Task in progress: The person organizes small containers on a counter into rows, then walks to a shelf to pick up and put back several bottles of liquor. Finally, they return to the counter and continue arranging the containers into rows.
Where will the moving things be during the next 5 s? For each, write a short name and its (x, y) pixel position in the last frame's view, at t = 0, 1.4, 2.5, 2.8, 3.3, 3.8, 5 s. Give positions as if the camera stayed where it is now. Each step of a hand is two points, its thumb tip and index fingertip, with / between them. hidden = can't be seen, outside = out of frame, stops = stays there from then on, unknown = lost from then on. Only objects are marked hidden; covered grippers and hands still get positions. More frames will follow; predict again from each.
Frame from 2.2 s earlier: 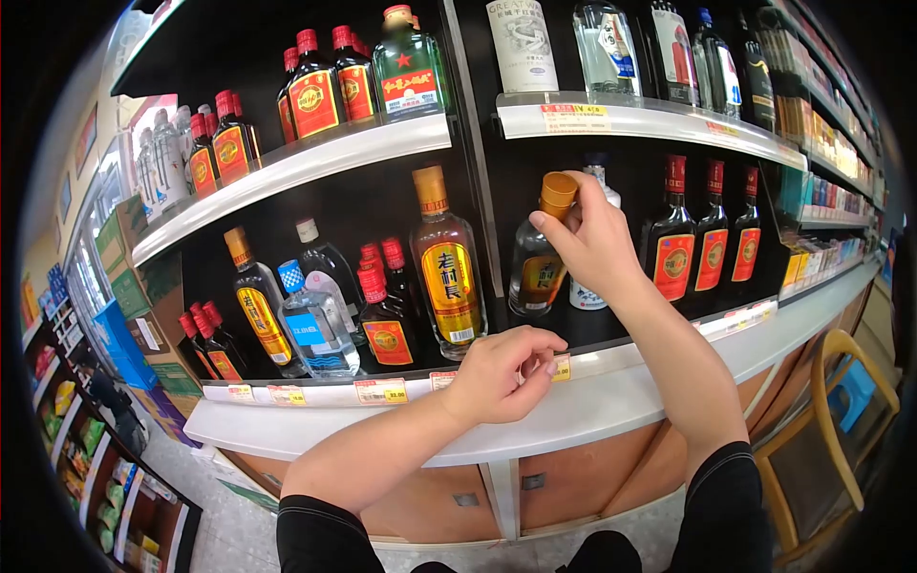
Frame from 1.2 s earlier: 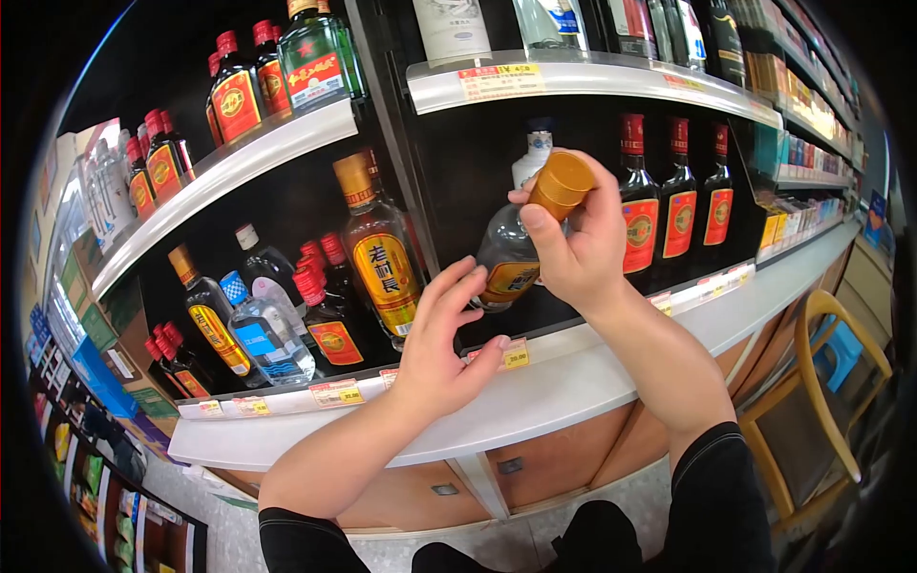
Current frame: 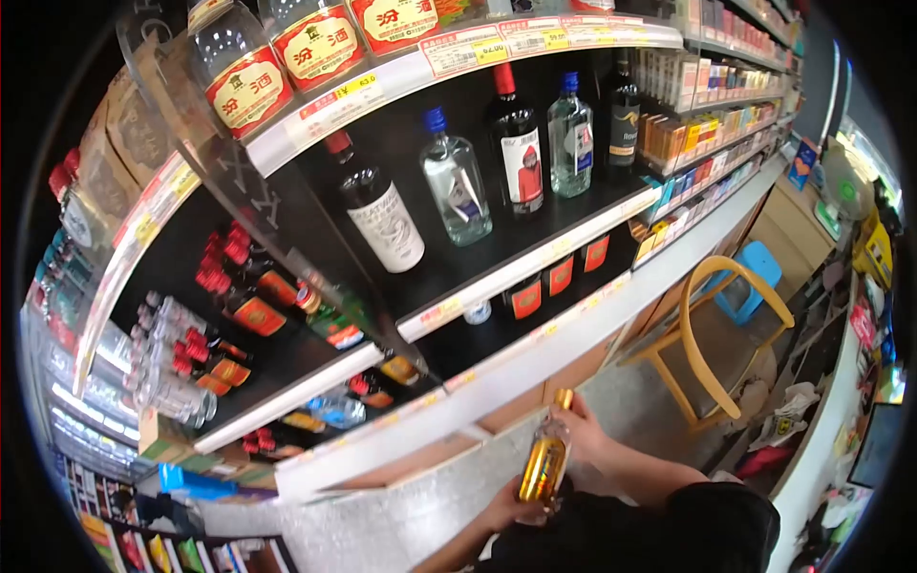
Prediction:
clear liquor bottle with gold cap and yellow label: (546, 456) (557, 441) outside outside outside hidden hidden
left hand: (545, 508)/(550, 479) (555, 500)/(584, 465) (517, 456)/(497, 440) (492, 473)/(476, 467) (501, 451)/(482, 447) (514, 423)/(501, 417) (461, 287)/(449, 282)
right hand: (554, 412)/(555, 398) (595, 393)/(525, 354) unknown

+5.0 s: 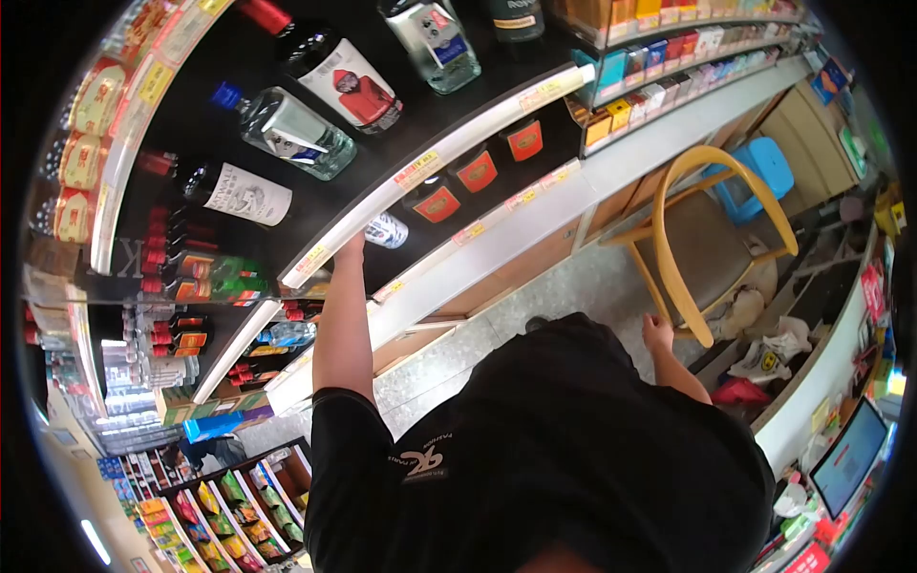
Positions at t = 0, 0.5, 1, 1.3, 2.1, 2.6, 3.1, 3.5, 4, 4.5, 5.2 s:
white liquor bottle with blue pattern: (383, 229) (370, 255) (356, 262) stops
dark liquor bottle with red cap and red label: (185, 292) (185, 292) (185, 292) (185, 292) (187, 295) (173, 364) (350, 365) (394, 263) (398, 237) (409, 221) (412, 222)
left hand: (362, 206)/(354, 200) (340, 244)/(335, 242) (344, 266)/(322, 258) (308, 350)/(292, 334) (165, 285)/(158, 288) (151, 373)/(141, 383) (342, 382)/(313, 379) (400, 259)/(381, 251) (395, 221)/(376, 216) (395, 202)/(381, 199) (403, 200)/(390, 196)
right hand: (645, 314)/(647, 321) (617, 289)/(620, 295) (602, 306)/(607, 313) (553, 305)/(558, 310) (556, 379)/(562, 384) (528, 311)/(538, 312) (417, 190)/(427, 166) (408, 193)/(418, 167) (409, 192)/(416, 167) (414, 183)/(424, 160) (417, 185)/(427, 162)

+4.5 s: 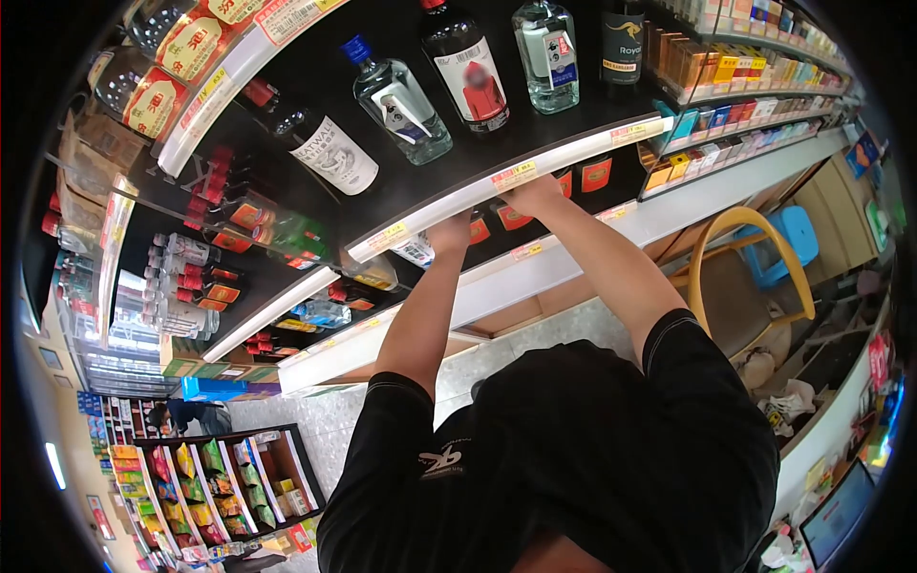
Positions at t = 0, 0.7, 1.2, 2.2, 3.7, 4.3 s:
left hand: (468, 205)/(455, 199) (477, 204)/(465, 198) (484, 302)/(471, 290) (461, 440)/(459, 441) (386, 435)/(386, 429) (260, 306)/(239, 279)
right hand: (493, 191)/(503, 172) (496, 193)/(507, 174) (549, 305)/(553, 301) (549, 340)/(551, 339) (499, 410)/(511, 410) (540, 392)/(538, 389)

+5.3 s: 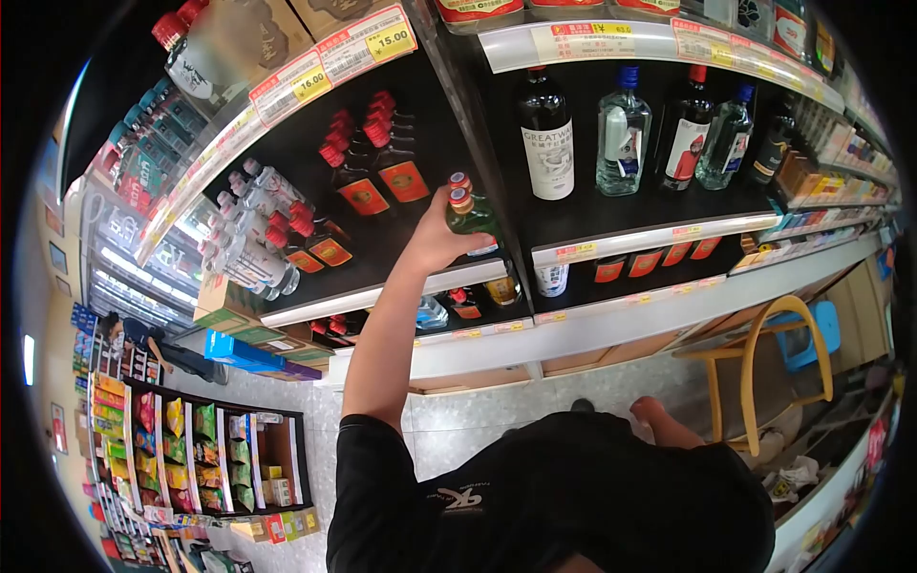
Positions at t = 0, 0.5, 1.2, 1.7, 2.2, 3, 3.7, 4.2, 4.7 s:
pair of green liquor bottles: (471, 221) (436, 208) (448, 210) (465, 209) stops
left hand: (488, 240)/(467, 192) (441, 211)/(426, 183) (463, 218)/(440, 180) (483, 222)/(456, 181) (484, 224)/(460, 180) (215, 531)/(243, 544) (245, 554)/(264, 561) outside outside
right hand: (638, 415)/(634, 414) (635, 424)/(629, 422) (631, 422)/(626, 419) (631, 422)/(628, 420) (633, 421)/(628, 418) (468, 421)/(483, 410) (441, 431)/(447, 437) (382, 432)/(373, 450) (439, 447)/(435, 449)

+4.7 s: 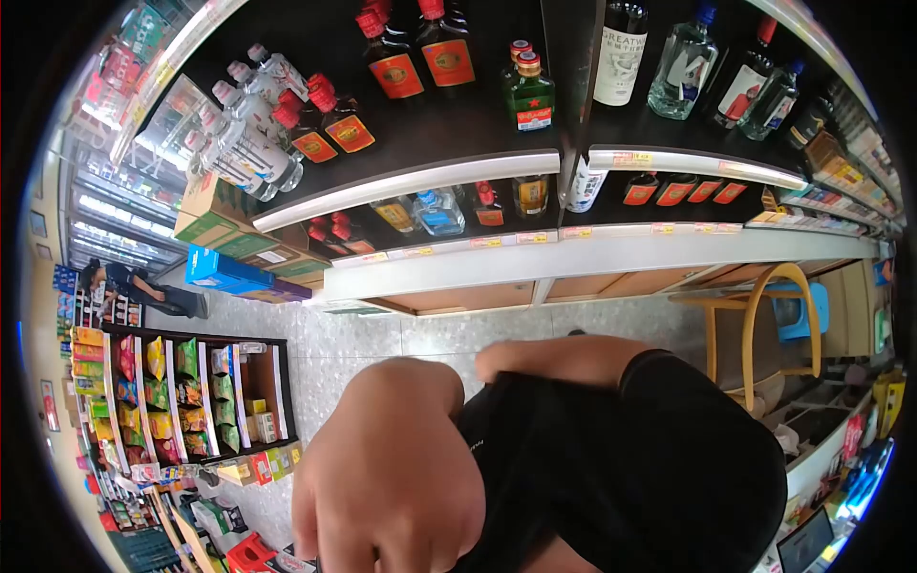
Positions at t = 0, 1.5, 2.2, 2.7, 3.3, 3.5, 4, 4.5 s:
left hand: (344, 570)/(376, 572) (472, 372)/(471, 381) (483, 399)/(483, 406) (543, 324)/(540, 325) (504, 375)/(502, 380) (515, 371)/(514, 374) (508, 381)/(504, 383) (513, 362)/(511, 363)
right hand: (449, 368)/(443, 371) (646, 358)/(648, 357) (672, 355)/(669, 355) (657, 316)/(654, 316) (777, 178)/(776, 172) (779, 153)/(780, 141) (772, 118)/(778, 109) (769, 121)/(775, 112)

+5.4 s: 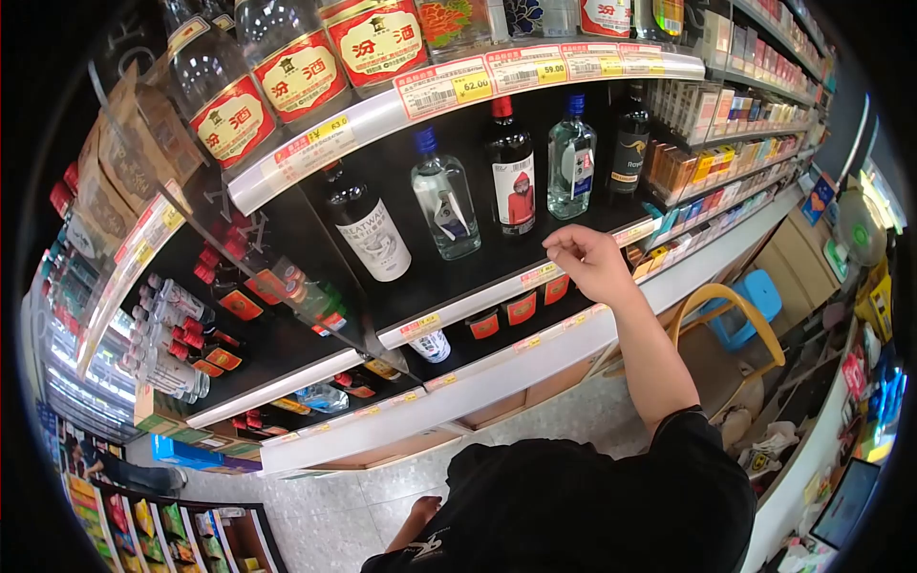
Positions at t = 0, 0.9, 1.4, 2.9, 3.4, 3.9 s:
left hand: (437, 495)/(441, 494) (409, 536)/(406, 533) (408, 528)/(410, 532) (424, 518)/(425, 523) (415, 527)/(416, 531) (383, 537)/(382, 538)
right hand: (554, 249)/(552, 243) (479, 418)/(491, 412) (551, 491)/(552, 492) (564, 447)/(567, 449) (542, 467)/(541, 462) (483, 488)/(492, 490)

